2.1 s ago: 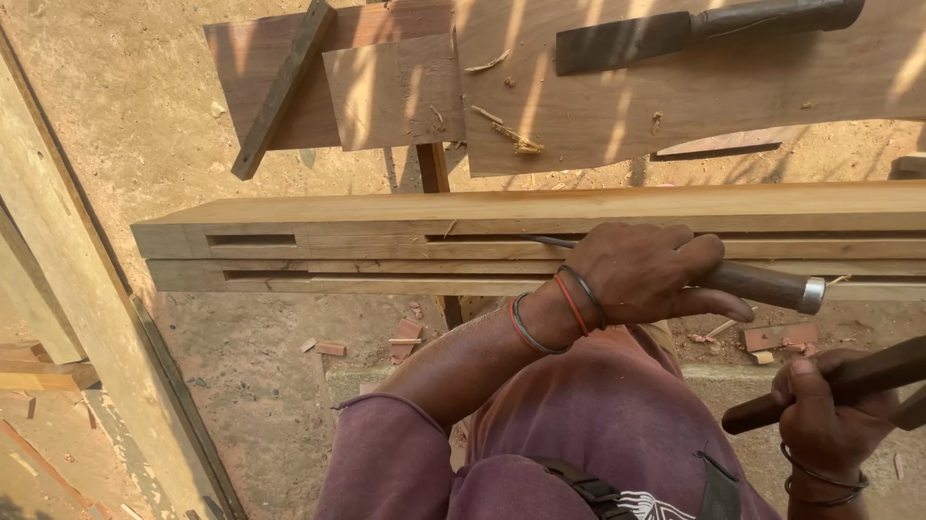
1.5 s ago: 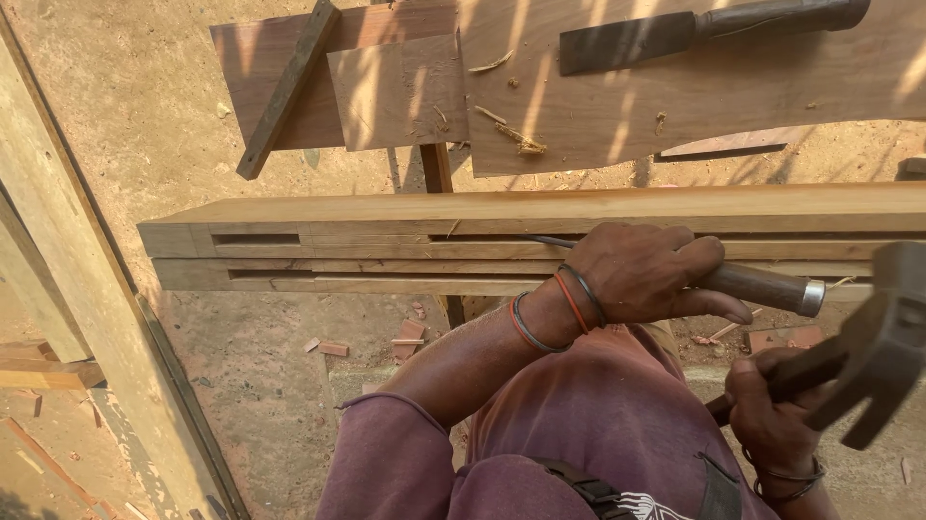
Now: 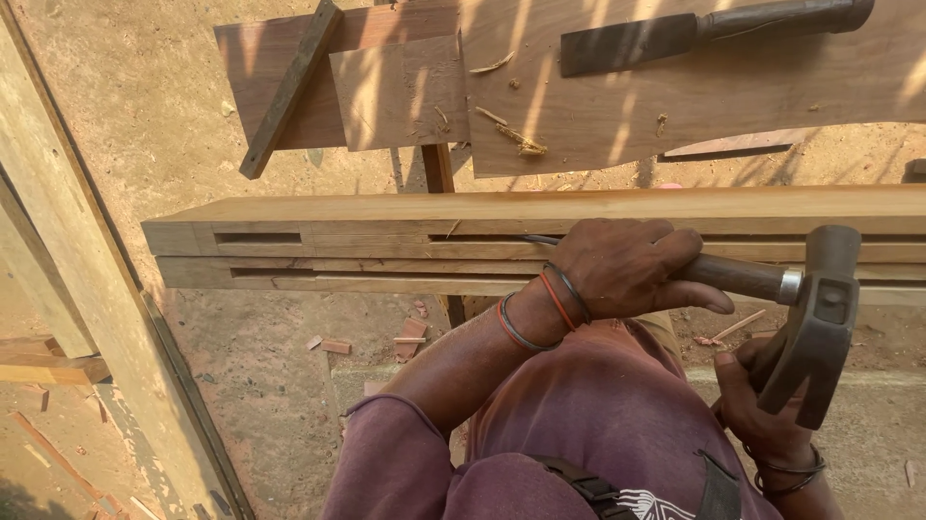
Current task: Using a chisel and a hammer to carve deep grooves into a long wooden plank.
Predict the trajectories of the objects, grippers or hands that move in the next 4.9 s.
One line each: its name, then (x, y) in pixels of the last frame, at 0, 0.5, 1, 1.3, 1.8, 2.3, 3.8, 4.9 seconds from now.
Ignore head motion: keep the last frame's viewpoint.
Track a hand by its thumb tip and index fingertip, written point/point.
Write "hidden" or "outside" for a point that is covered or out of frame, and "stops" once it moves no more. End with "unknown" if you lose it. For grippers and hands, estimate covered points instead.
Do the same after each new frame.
narrow chisel with wooden handle: (686, 267) (670, 261) (662, 260) (663, 260) (657, 259) (643, 260) (644, 276) (641, 278)
claw hammer: (800, 339) (776, 329) (769, 332) (880, 362) (846, 353) (778, 329) (828, 370) (852, 377)
left hand: (717, 312)/(667, 264) (704, 301)/(654, 261) (693, 299)/(648, 258) (696, 301)/(650, 260) (688, 299)/(644, 258) (679, 299)/(632, 258) (675, 319)/(633, 278) (669, 320)/(627, 278)
right hand: (724, 358)/(744, 352) (715, 349)/(732, 351) (707, 350)/(722, 348) (770, 346)/(783, 356) (743, 350)/(753, 352) (710, 347)/(736, 338) (747, 377)/(772, 361) (829, 395)/(768, 378)

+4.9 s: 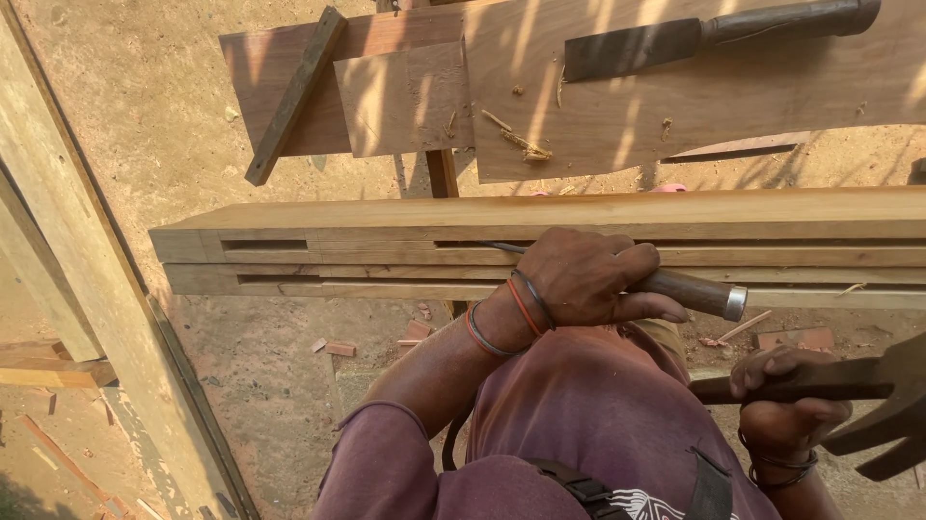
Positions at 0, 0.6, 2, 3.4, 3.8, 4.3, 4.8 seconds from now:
narrow chisel with wooden handle: (642, 279) (620, 265) (620, 292) (609, 274) (600, 266) (594, 269) (300, 319)
claw hammer: (857, 380) (726, 324) (821, 346) (724, 329) (711, 321) (708, 318) (836, 280)
left hand: (671, 322)/(629, 280) (651, 303)/(611, 266) (655, 337)/(616, 291) (648, 318)/(610, 277) (641, 307)/(599, 271) (638, 308)/(600, 261) (262, 375)/(333, 297)
right hand: (833, 397)/(771, 380) (706, 360)/(695, 353) (817, 374)/(760, 358) (706, 357)/(693, 358) (705, 349)/(691, 354) (707, 351)/(682, 342) (828, 312)/(797, 328)

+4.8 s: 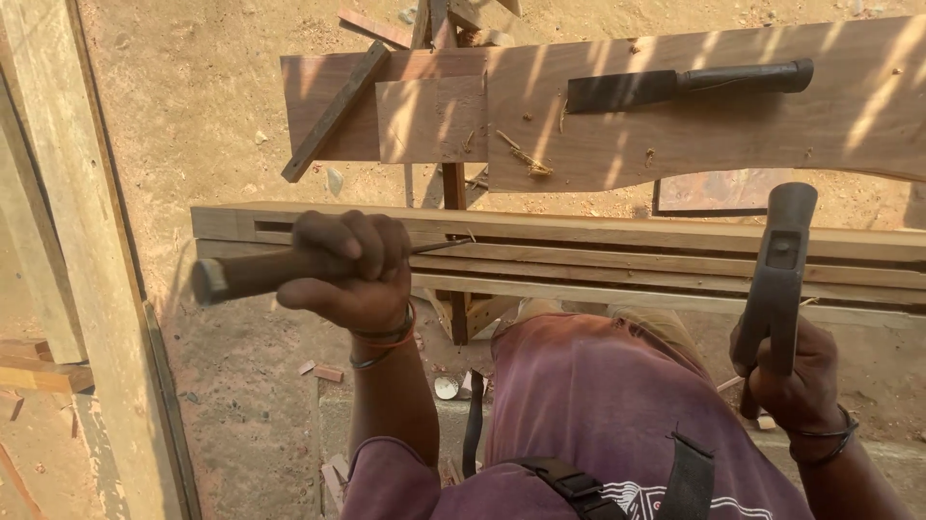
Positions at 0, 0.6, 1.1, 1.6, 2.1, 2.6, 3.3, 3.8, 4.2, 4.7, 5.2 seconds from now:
narrow chisel with wooden handle: (321, 263) (328, 233) (378, 248) (360, 241) (346, 240) (370, 219) (314, 243) (276, 240) (249, 237) (319, 245) (361, 262)
claw hammer: (773, 300) (740, 221) (563, 220) (450, 252) (495, 219) (696, 136) (485, 194) (422, 236) (432, 207) (491, 158) (517, 149)
left hand: (282, 303)/(350, 251) (301, 273)/(343, 208) (378, 277)/(396, 214) (415, 239)/(400, 211) (312, 261)/(350, 212) (308, 233)/(356, 208) (347, 258)/(355, 221) (391, 249)/(371, 224) (318, 247)/(319, 218) (249, 268)/(281, 212) (350, 295)/(356, 228)
right hand: (765, 326)/(744, 345) (777, 272)/(748, 265) (610, 279)/(636, 227) (491, 286)/(523, 234) (543, 268)/(585, 222) (712, 198)/(749, 202) (537, 244)/(557, 187) (464, 275)/(495, 210) (468, 255)/(507, 203) (530, 210)/(574, 168) (558, 203)/(599, 163)

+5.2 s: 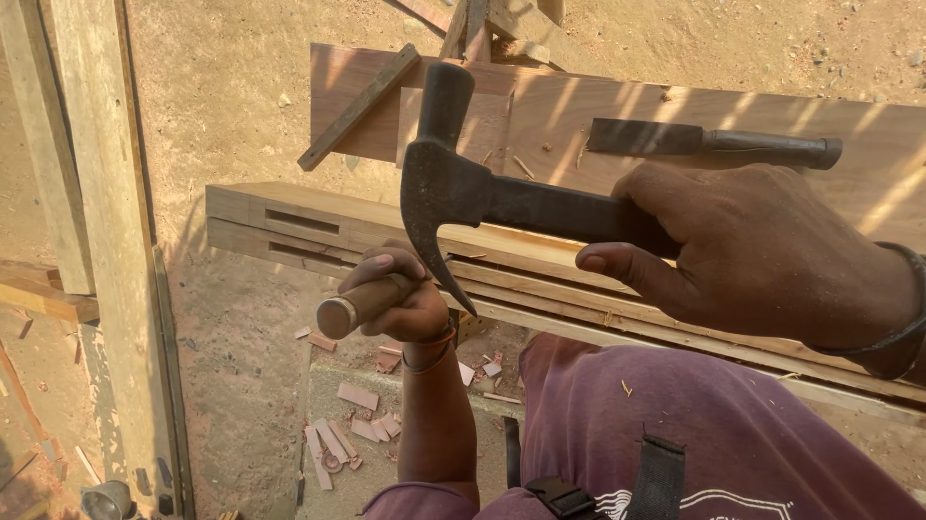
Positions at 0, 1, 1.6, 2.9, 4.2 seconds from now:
narrow chisel with wooden handle: (376, 296) (335, 242) (395, 246) (343, 275) (349, 247)
claw hammer: (550, 211) (673, 175) (697, 162) (728, 195) (721, 198)
left hand: (363, 331)/(374, 257) (325, 219)/(314, 217) (363, 231)/(376, 228) (308, 264)/(317, 255) (309, 231)/(312, 226)
right hand: (586, 279)/(632, 234) (683, 213)/(738, 202) (693, 193)/(726, 155) (744, 222)/(748, 176) (734, 222)/(746, 178)

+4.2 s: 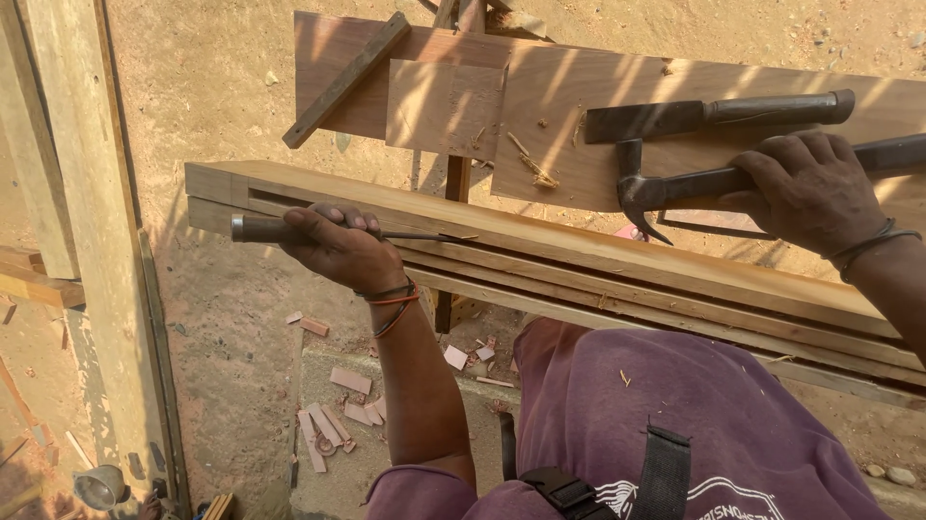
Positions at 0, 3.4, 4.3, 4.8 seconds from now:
narrow chisel with wooden handle: (333, 233) (446, 242) (358, 241) (335, 259)
claw hammer: (716, 182) hidden (243, 187) (243, 233)
left hand: (290, 215)/(293, 210) (424, 222)/(429, 219) (343, 215)/(345, 217) (356, 235)/(336, 234)

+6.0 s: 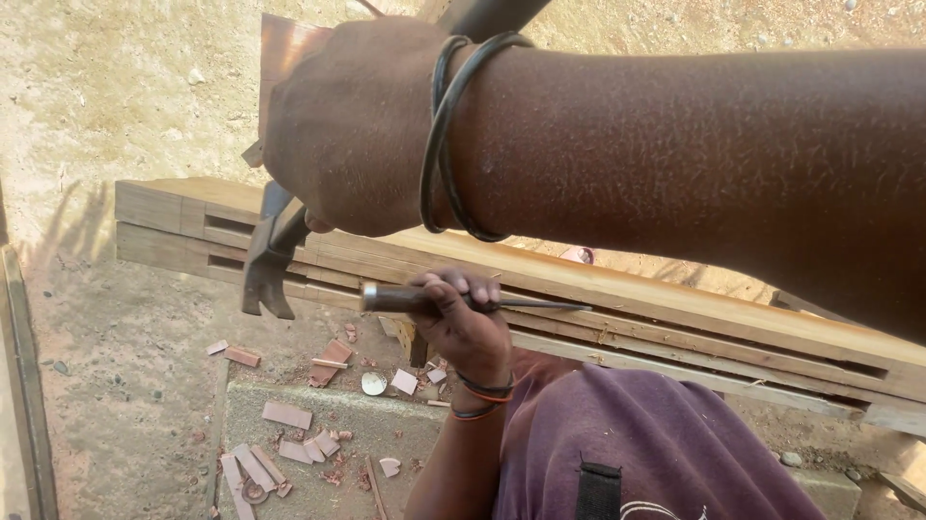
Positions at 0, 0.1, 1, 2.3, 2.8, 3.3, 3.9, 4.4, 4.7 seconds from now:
narrow chisel with wooden handle: (466, 302) (419, 294) (417, 279) (454, 275) (231, 260) (498, 79) (516, 116) (517, 125) (524, 116)
claw hammer: (289, 224) (289, 213) (268, 252) (337, 231) (638, 304) (799, 343) (786, 343) (785, 333) (793, 335)
left hand: (432, 281)/(439, 274) (392, 281)/(397, 273) (381, 258)/(381, 256) (442, 253)/(439, 249) (150, 259)/(170, 220) (524, 100)/(539, 109) (489, 152)/(526, 143) (483, 163)/(512, 132) (403, 200)/(345, 149)
right hand: (322, 186)/(292, 164) (337, 170)/(299, 148) (319, 172)/(283, 168) (390, 213)/(387, 189) unknown

